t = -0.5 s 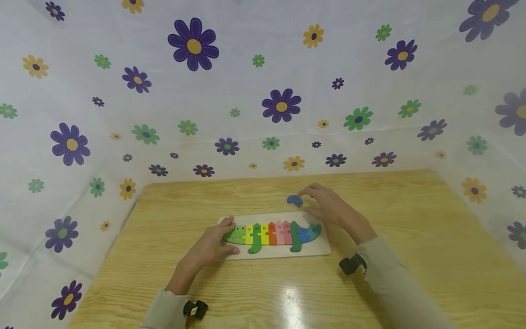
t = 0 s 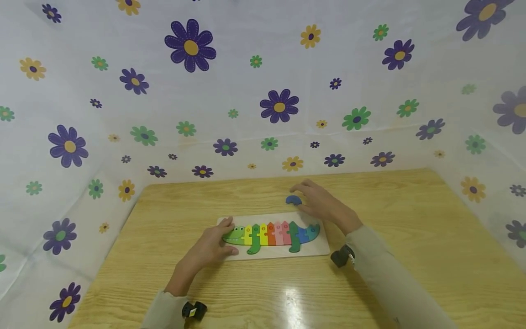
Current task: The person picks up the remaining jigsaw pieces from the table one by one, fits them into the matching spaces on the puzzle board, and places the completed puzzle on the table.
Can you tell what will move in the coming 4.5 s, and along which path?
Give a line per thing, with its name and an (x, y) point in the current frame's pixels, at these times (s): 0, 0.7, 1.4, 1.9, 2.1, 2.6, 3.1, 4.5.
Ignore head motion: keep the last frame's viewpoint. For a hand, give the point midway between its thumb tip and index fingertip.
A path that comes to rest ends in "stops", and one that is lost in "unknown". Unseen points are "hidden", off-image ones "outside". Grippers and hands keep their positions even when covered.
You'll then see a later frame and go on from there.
blue crocodile tail puzzle piece: (293, 199) (293, 199) (292, 200) (297, 198) (300, 198) (305, 197) (308, 197) (319, 198)
right hand: (294, 199) (291, 200) (289, 204) (293, 203) (295, 202) (300, 202) (307, 203) (319, 203)

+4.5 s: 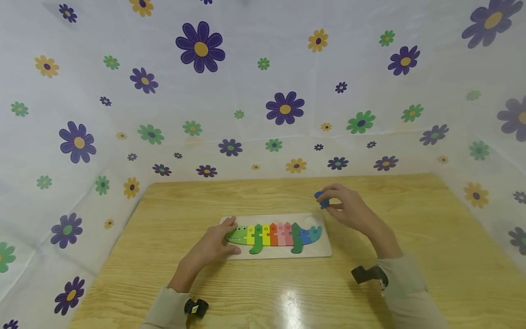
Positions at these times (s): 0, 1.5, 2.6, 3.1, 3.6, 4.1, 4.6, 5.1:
blue crocodile tail puzzle piece: (322, 199) (323, 206) (321, 210) (319, 211) (319, 213) (318, 214) stops
right hand: (322, 205) (325, 212) (323, 214) (321, 216) (320, 217) stops

